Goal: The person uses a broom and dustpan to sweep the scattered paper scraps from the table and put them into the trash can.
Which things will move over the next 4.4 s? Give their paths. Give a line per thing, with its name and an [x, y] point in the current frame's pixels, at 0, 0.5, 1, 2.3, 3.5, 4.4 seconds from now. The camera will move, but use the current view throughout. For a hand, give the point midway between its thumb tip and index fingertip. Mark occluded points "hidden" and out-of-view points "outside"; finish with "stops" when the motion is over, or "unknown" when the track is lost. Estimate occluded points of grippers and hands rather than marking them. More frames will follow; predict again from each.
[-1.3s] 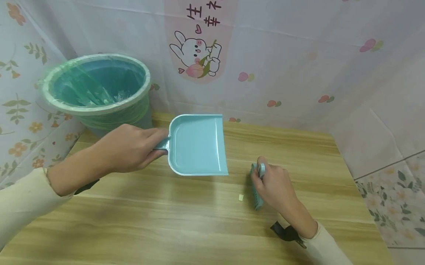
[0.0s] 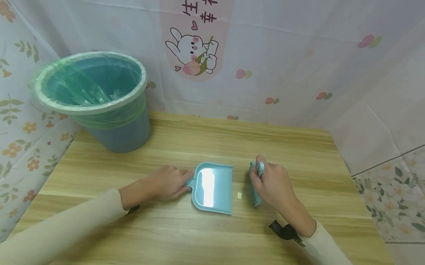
light blue hand brush: [254, 184] [254, 184] [254, 184] [223, 173] [251, 179] [256, 185]
right hand: [260, 172] [260, 172] [260, 172] [226, 170] [260, 169] [266, 173]

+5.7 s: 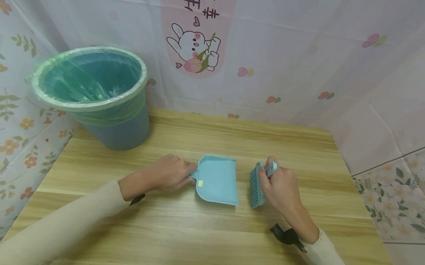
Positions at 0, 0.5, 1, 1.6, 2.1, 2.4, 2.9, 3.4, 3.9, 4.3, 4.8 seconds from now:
light blue dustpan: [216, 180] [218, 172] [218, 165] [216, 154] [211, 143] [206, 135] [191, 124] [184, 114] [179, 105] [170, 97] [152, 85]
small yellow paper scrap: [201, 183] [201, 176] [200, 170] [198, 159] [192, 149] [187, 143] [172, 132] [164, 125] [159, 116] [150, 111] [133, 100]
left hand: [193, 179] [192, 172] [191, 166] [187, 154] [182, 144] [176, 138] [160, 126] [151, 119] [144, 109] [134, 102] [117, 90]

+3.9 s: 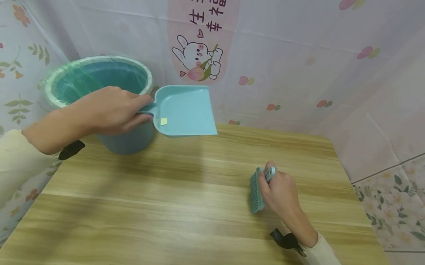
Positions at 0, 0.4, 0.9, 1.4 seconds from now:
light blue dustpan: [183, 110] [175, 103] [158, 92] [135, 80]
small yellow paper scrap: [164, 121] [156, 116] [139, 106] [119, 95]
left hand: [150, 113] [140, 107] [125, 96] [101, 85]

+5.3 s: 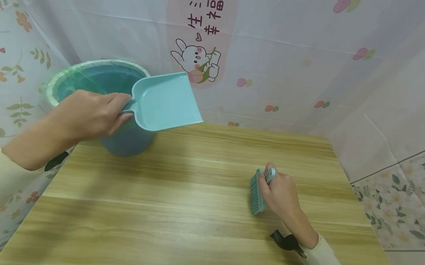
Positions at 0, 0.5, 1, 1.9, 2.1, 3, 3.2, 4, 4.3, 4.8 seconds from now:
light blue dustpan: [165, 102] [188, 126] [205, 148] [215, 172] [216, 174] stops
light blue hand brush: [258, 191] [257, 191] [257, 191] [257, 192] [257, 191] [257, 191] [257, 191] [240, 170] [222, 172] [221, 173]
left hand: [129, 107] [158, 130] [179, 150] [194, 172] [196, 172] [200, 175] [199, 174] [197, 171] stops
right hand: [269, 180] [269, 180] [269, 179] [269, 180] [268, 179] [268, 179] [268, 179] [245, 175] [228, 183] [219, 188]

